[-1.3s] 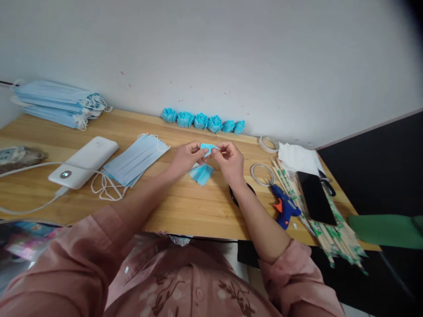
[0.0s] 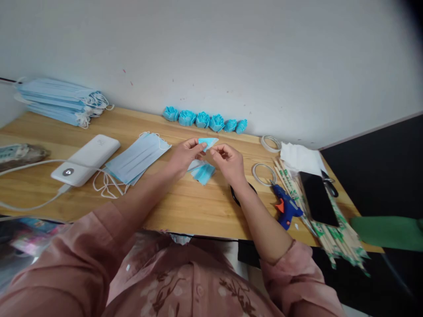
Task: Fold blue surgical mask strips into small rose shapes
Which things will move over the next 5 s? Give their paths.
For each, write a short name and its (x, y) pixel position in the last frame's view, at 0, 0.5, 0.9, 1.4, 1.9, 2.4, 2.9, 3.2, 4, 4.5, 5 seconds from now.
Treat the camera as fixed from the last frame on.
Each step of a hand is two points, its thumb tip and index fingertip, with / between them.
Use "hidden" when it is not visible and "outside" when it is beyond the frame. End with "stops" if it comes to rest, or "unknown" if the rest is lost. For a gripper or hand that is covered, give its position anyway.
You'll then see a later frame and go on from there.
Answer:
left hand: (208, 144)/(203, 149) (209, 147)/(205, 151) (209, 146)/(204, 151) (209, 146)/(204, 151) (208, 145)/(204, 152) (209, 148)/(204, 155) stops

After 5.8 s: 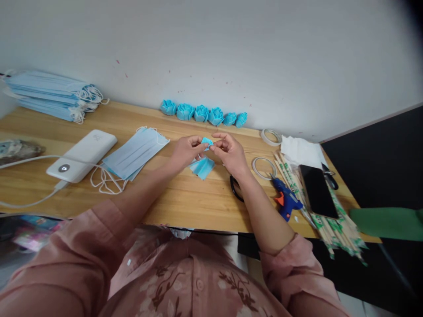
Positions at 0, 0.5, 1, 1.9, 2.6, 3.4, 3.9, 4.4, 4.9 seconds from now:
left hand: (208, 145)/(204, 151) (208, 145)/(210, 135) unknown
right hand: (210, 147)/(212, 137) (209, 148)/(210, 135) (209, 146)/(212, 133) (210, 148)/(208, 139) (208, 149)/(208, 148) (213, 141)/(214, 144) (211, 142)/(214, 145) (218, 138)/(218, 137) (213, 145)/(212, 147)

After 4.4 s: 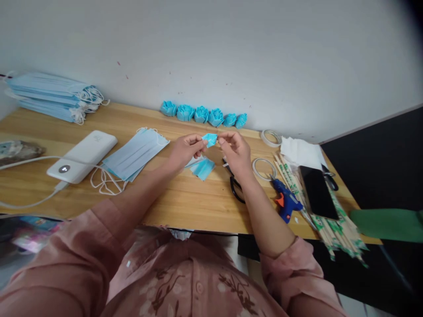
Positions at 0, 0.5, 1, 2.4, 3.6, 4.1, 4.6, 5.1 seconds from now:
folded blue mask strip: (210, 140) (210, 140) (210, 141) (211, 141) (212, 144) (214, 149) (211, 139) (212, 140)
left hand: (209, 142)/(203, 149) (209, 143)/(204, 151) (205, 145)/(203, 153) (207, 145)/(205, 153) (208, 148)/(205, 154) (209, 151)/(207, 156) (207, 142)/(203, 149) (208, 145)/(203, 152)
right hand: (218, 139)/(218, 138) (213, 146)/(212, 147) (213, 147)/(211, 149) (212, 145)/(214, 149) (215, 140)/(217, 134) (216, 140)/(216, 131) (211, 145)/(213, 129) (213, 141)/(215, 128)

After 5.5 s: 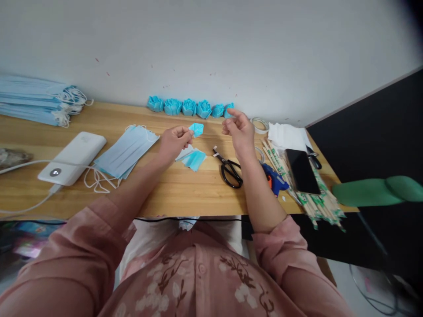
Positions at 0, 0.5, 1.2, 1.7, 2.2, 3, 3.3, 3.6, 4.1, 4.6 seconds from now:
small white tape piece: (215, 148) (215, 148) (216, 148) (214, 134) (208, 134) (204, 134) stops
right hand: (226, 115)/(224, 110) (220, 149)/(220, 151) (220, 150)/(219, 153) (219, 138)/(215, 140) (215, 135)/(209, 137) (211, 135)/(206, 139) (210, 136)/(205, 139) (208, 136)/(204, 139) (206, 137)/(201, 139) (209, 137)/(205, 127)

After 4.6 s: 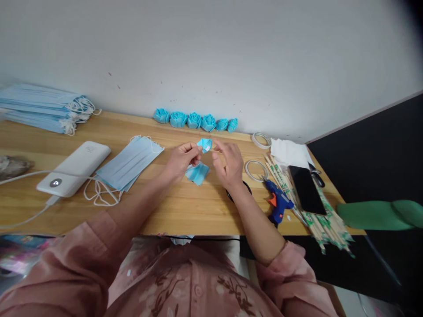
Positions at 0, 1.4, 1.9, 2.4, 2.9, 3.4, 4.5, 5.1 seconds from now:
folded blue mask strip: (205, 145) (207, 148) (210, 151) (209, 150) (209, 151) (209, 151) (213, 158) (213, 157)
left hand: (203, 148)/(198, 156) (206, 152)/(200, 159) (207, 155)/(202, 162) (206, 154)/(200, 160) (206, 155)/(200, 161) (206, 154)/(200, 161) (206, 161)/(203, 166) (208, 157)/(206, 162)

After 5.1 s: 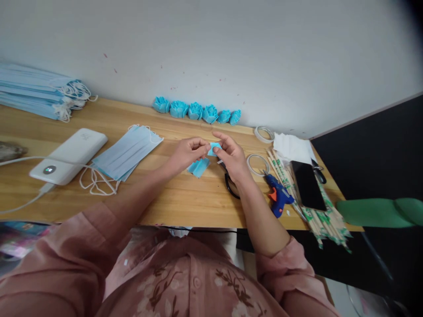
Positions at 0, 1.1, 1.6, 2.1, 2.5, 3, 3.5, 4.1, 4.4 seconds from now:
folded blue mask strip: (214, 149) (209, 142) (205, 137) (206, 139) (206, 138) (213, 142) (211, 143) (208, 136) (210, 136)
small white tape piece: (220, 162) (220, 162) (220, 162) (223, 160) (230, 152) (206, 153) (200, 153) (198, 148) (201, 156)
left hand: (209, 148)/(206, 153) (203, 144)/(198, 149) (199, 139)/(196, 144) (202, 141)/(198, 147) (203, 139)/(198, 146) (208, 144)/(204, 147) (204, 143)/(202, 147) (200, 137)/(200, 141) (203, 137)/(201, 141)
right hand: (211, 147)/(212, 134) (231, 135)/(229, 129) (222, 165)/(220, 161) (225, 161)/(223, 163) (232, 152)/(230, 155) (210, 157)/(206, 159) (203, 162)/(199, 160) (198, 151)/(201, 158) (203, 162)/(206, 168)

